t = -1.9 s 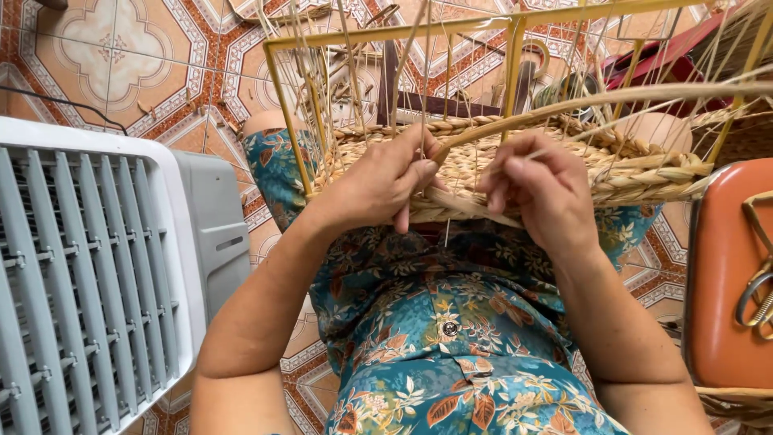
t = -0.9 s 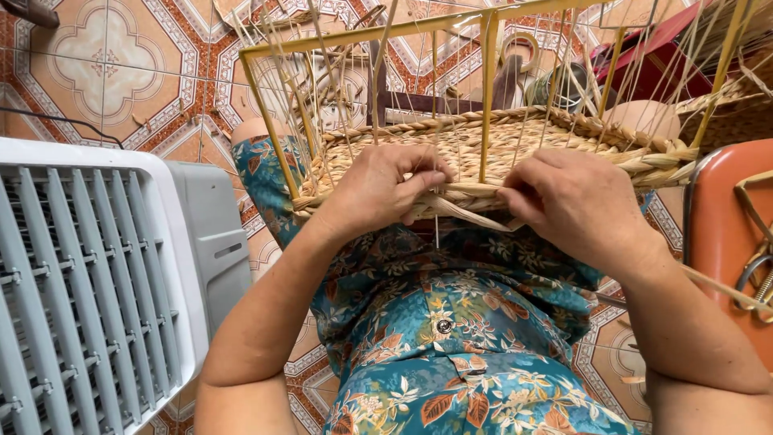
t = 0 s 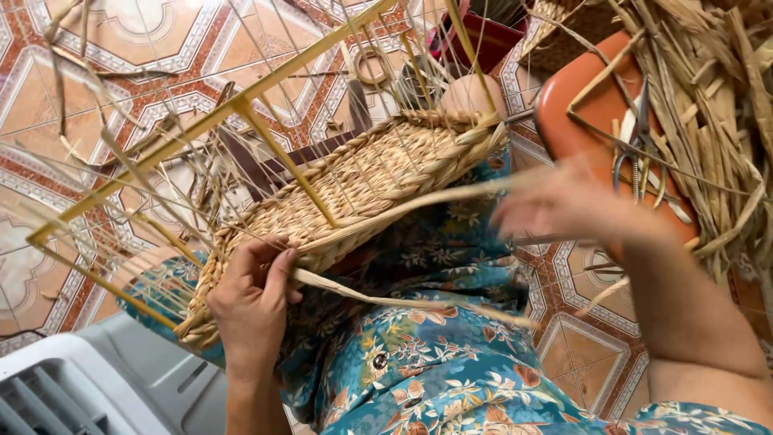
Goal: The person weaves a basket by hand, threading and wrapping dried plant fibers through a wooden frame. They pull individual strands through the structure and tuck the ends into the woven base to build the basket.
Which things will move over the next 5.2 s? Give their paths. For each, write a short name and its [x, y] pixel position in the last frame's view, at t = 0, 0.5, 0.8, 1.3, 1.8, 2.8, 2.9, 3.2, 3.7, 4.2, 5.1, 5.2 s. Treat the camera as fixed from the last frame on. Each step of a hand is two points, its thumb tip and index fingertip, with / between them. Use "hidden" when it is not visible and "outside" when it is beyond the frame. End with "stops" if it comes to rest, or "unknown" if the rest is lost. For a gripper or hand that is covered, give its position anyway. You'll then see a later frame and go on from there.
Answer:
woven basket with yellow frame: [332, 187] [340, 183] [338, 183] [330, 186] [317, 192] [317, 192] [317, 192] [319, 188] [322, 191] [323, 187] [327, 187] [333, 185]
long dried fiber strand: [447, 196] [477, 202] [477, 201] [449, 202] [449, 202] [449, 202] [449, 202] [429, 208] [405, 196] [402, 189] [396, 170] [431, 167]
short dried fiber strand: [411, 303] [414, 292] [416, 291] [393, 281] [393, 281] [393, 281] [393, 281] [393, 281] [393, 281] [393, 281] [380, 263] [378, 261]
bent dried fiber strand: [592, 87] [613, 62] [662, 38] hidden hidden hidden hidden hidden hidden hidden hidden hidden
dried fiber strand: hidden hidden hidden [628, 42] [375, 241] [304, 270] [295, 277] [297, 252] [271, 257] [379, 215] [313, 160] [290, 154]
left hand: [288, 250]/[285, 240] [293, 251]/[290, 244] [293, 251]/[290, 241] [265, 278]/[253, 260] [377, 252]/[362, 216] [322, 271]/[314, 242] [317, 272]/[308, 246] [275, 279]/[263, 260] [280, 263]/[264, 256] [281, 283]/[268, 279] [302, 243]/[293, 240] [296, 249]/[292, 243]
right hand: [520, 230]/[503, 220] [621, 85]/[622, 78] [676, 58]/[674, 45] [624, 69]/[620, 65] [393, 241]/[379, 217] [342, 250]/[337, 238] [336, 257]/[329, 240] [335, 245]/[318, 223] [316, 245]/[309, 229] [300, 258]/[289, 239] [318, 233]/[304, 231] [328, 221]/[316, 212]

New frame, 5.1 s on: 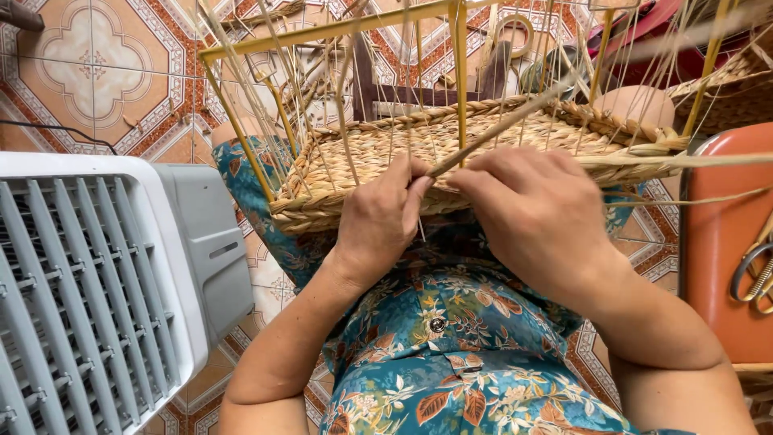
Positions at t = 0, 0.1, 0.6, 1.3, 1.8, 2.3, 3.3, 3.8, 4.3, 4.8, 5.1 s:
woven basket with yellow frame: [461, 139] [462, 140] [463, 143] [460, 138] [463, 141] [460, 141] [463, 137] [465, 141] [462, 147] [438, 153] [436, 153]
long dried fiber strand: [640, 161] [640, 173] [662, 202] [698, 232] [691, 171] [607, 116] [611, 60] [381, 66] [399, 68] [499, 223] [560, 211]
short dried fiber strand: [489, 239] [490, 236] [495, 221] [484, 209] [482, 209] [480, 210] [582, 282] [510, 315] stops
dried fiber strand: [531, 106] [514, 88] [642, 92] [642, 92] [642, 92] hidden hidden hidden hidden hidden hidden
left hand: [429, 183]/[424, 176] [422, 185]/[422, 178] [435, 179]/[435, 178] [425, 180]/[409, 139] [461, 184]/[461, 165] [454, 173]/[450, 163] [461, 166]/[457, 168] [346, 171]/[339, 148] [272, 180]/[264, 153] [242, 181]/[247, 161] [241, 177]/[243, 157]
right hand: [473, 183]/[465, 174] [465, 174]/[457, 160] [474, 186]/[473, 159] [510, 213]/[532, 172] [506, 178]/[506, 171] [503, 247]/[507, 234] [479, 147]/[476, 107] [511, 165]/[511, 143] [528, 184]/[516, 174] [538, 248]/[514, 221] [627, 237]/[627, 241]

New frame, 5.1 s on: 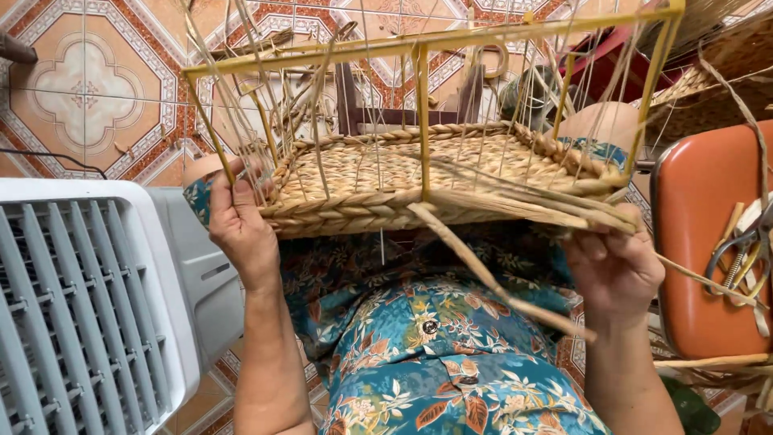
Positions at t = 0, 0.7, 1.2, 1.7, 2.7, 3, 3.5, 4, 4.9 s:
woven basket with yellow frame: [425, 160] [420, 152] [423, 155] [424, 152] [421, 150] [423, 152] [418, 151] stops
long dried fiber strand: [543, 208] [566, 219] [536, 211] [615, 252] [667, 196] [584, 126] [594, 131] [678, 182] hidden
short dried fiber strand: [498, 290] [498, 290] [575, 155] [495, 155] hidden hidden [502, 209] [523, 223] [558, 126]
left hand: [238, 181]/[240, 163] [241, 172]/[223, 153] [427, 188]/[443, 168] [442, 164]/[436, 159] [476, 189]/[474, 179] [459, 178]/[458, 168] [466, 167]/[461, 161] [485, 167]/[489, 152] [483, 172]/[482, 166]
right hand: [606, 229]/[607, 233] [521, 270]/[518, 248] [522, 176]/[506, 147] [456, 201]/[459, 191] [507, 179]/[506, 165] [497, 167]/[488, 140] [550, 182]/[534, 188] [525, 192]/[530, 171] [511, 171]/[507, 150]

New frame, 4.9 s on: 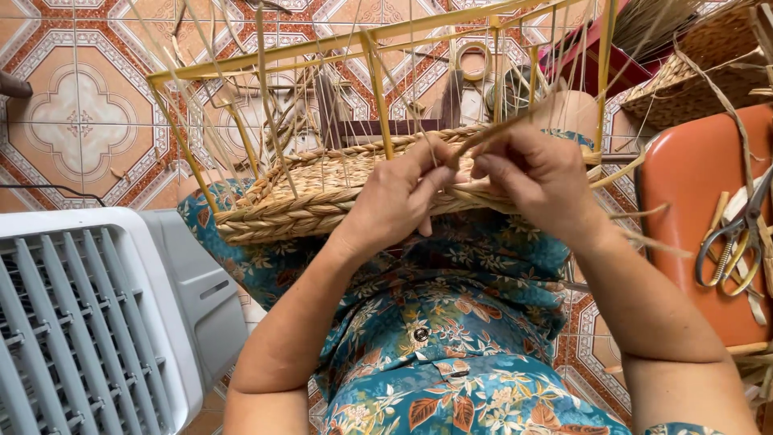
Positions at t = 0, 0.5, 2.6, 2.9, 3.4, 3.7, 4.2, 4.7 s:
metal scissors: [737, 232] [737, 232] [737, 232] [737, 232] outside [757, 215] [730, 214] [730, 214]
tapered dried fiber strand: hidden hidden outside [621, 233] [597, 315] [599, 318] [582, 292] [522, 266]
left hand: [454, 173]/[453, 167] [480, 171]/[482, 159] [538, 277]/[564, 255] [590, 235]/[603, 234] [559, 241]/[565, 241] [569, 251]/[573, 249] [550, 245]/[563, 232] [505, 216]/[510, 206]
right hand: [484, 169]/[479, 150] [540, 165]/[551, 147] outside [647, 315]/[606, 306] outside [755, 185]/outside outside [526, 202]/[522, 163]

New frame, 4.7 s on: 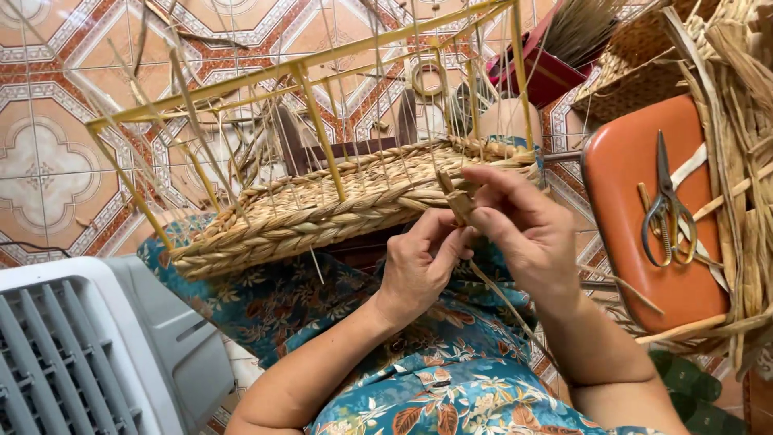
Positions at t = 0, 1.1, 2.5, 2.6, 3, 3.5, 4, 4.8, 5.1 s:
tapered dried fiber strand: [483, 275] [383, 253] [494, 162] [516, 120] [517, 119] hidden hidden hidden hidden
left hand: [464, 230]/[467, 220] [409, 193]/[405, 185] [444, 195]/[437, 186] [431, 183]/[424, 182] [423, 181]/[425, 173] [438, 190]/[444, 175] [419, 181]/[409, 164] [455, 184]/[447, 177] [445, 187]/[447, 171]
right hand: [478, 216]/[470, 181] [465, 201]/[463, 185] [531, 158]/[529, 127] [489, 189]/[486, 168] [449, 164]/[457, 145] [487, 202]/[505, 167] [476, 247]/[500, 183] [496, 194]/[488, 178] [484, 139]/[485, 133]

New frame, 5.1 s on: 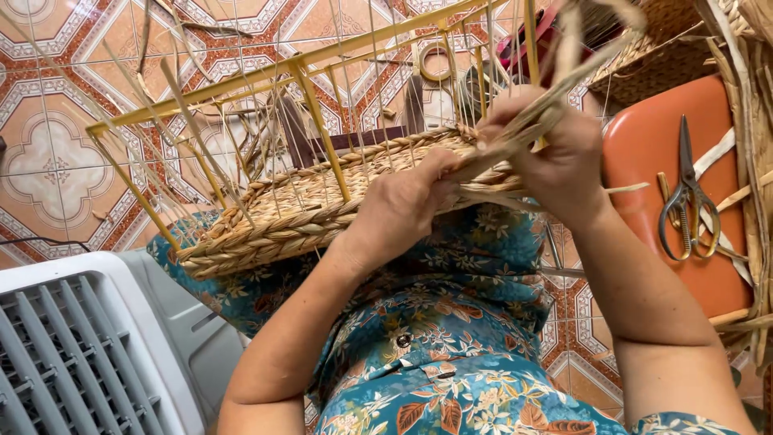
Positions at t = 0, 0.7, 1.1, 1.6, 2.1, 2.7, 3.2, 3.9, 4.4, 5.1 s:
left hand: [453, 181]/[454, 165] [483, 167]/[491, 156] [450, 174]/[441, 159] [479, 166]/[485, 169] [474, 171]/[484, 171] [476, 178]/[481, 159] [494, 173]/[498, 159] [495, 159]/[488, 133] [508, 166]/[498, 160] [507, 156]/[501, 158]
right hand: [493, 129]/[494, 123] [504, 182]/[507, 163] [498, 239]/[531, 181] [525, 228]/[546, 193] [543, 238]/[535, 202] [490, 147]/[494, 137] [535, 172]/[554, 135] [523, 206]/[534, 160] [530, 174]/[535, 162] [581, 155]/[563, 149]

